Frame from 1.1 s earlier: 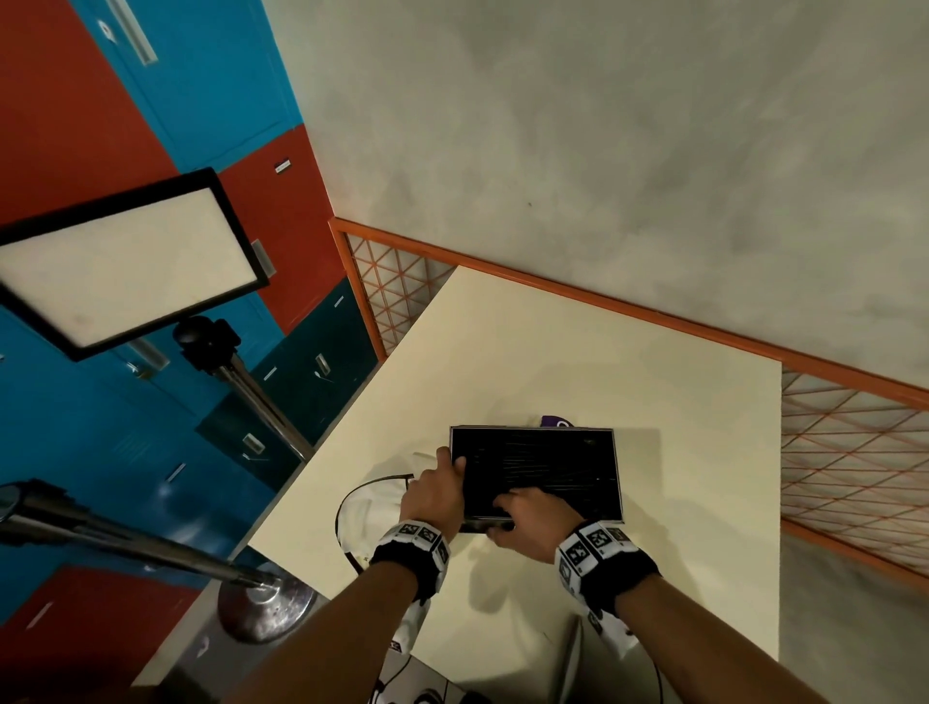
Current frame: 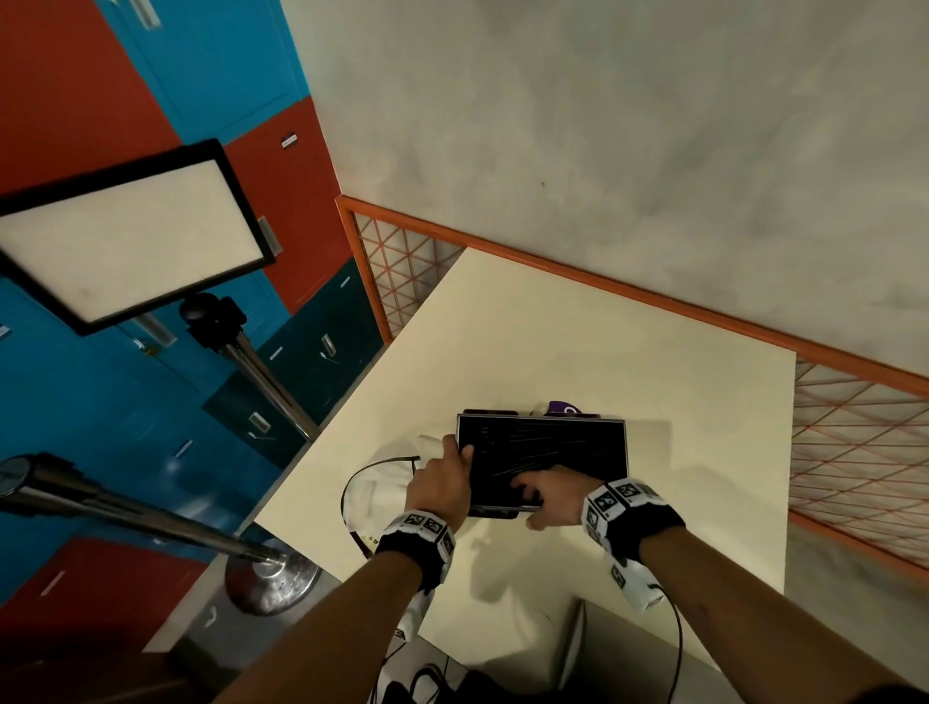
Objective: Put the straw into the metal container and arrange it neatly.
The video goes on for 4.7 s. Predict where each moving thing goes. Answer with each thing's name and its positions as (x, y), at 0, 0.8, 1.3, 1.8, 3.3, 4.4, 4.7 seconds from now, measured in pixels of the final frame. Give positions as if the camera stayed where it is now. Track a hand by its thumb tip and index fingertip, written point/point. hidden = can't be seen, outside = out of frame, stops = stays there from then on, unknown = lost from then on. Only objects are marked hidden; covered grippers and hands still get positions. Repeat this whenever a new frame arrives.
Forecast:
bunch of black straws: (543, 457) (545, 456) (543, 441) (540, 432) stops
left hand: (471, 446)/(458, 454) (471, 445)/(456, 454) (472, 432)/(455, 445) (472, 419)/(454, 433) (542, 470)/(537, 458) (530, 458)/(519, 459) (479, 422)/(472, 411)
right hand: (529, 522)/(515, 484) (531, 524)/(517, 485) (511, 493)/(504, 488) (527, 483)/(533, 439) (553, 462)/(555, 462) (547, 451)/(549, 442) (619, 424)/(631, 413)

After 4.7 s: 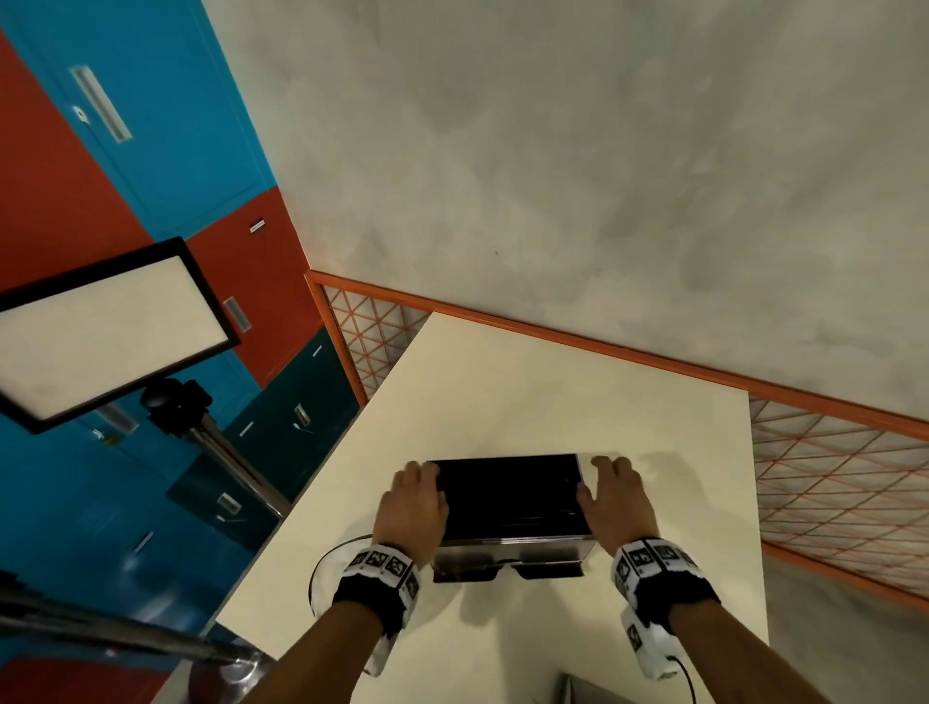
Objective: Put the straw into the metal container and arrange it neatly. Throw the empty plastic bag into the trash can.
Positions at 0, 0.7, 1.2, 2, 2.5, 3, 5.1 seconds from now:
rectangular metal container: (509, 514) (492, 498) (507, 513) (508, 514) (508, 508) stops
bunch of black straws: (509, 496) (491, 486) (508, 496) stops
clear plastic bag with black edge: (341, 575) (341, 575) (341, 575) (341, 575) (341, 575) (341, 575) (351, 613)
left hand: (444, 491)/(438, 480) (419, 519)/(413, 513) (431, 508)/(426, 502) (434, 507)/(427, 501) (434, 500)/(427, 495) (432, 501)/(423, 494) unknown
right hand: (581, 482)/(593, 469) (573, 477)/(575, 472) (586, 495)/(593, 504) (581, 481)/(583, 467) (585, 498)/(586, 483) (585, 499)/(587, 485) (344, 610)/(372, 586)

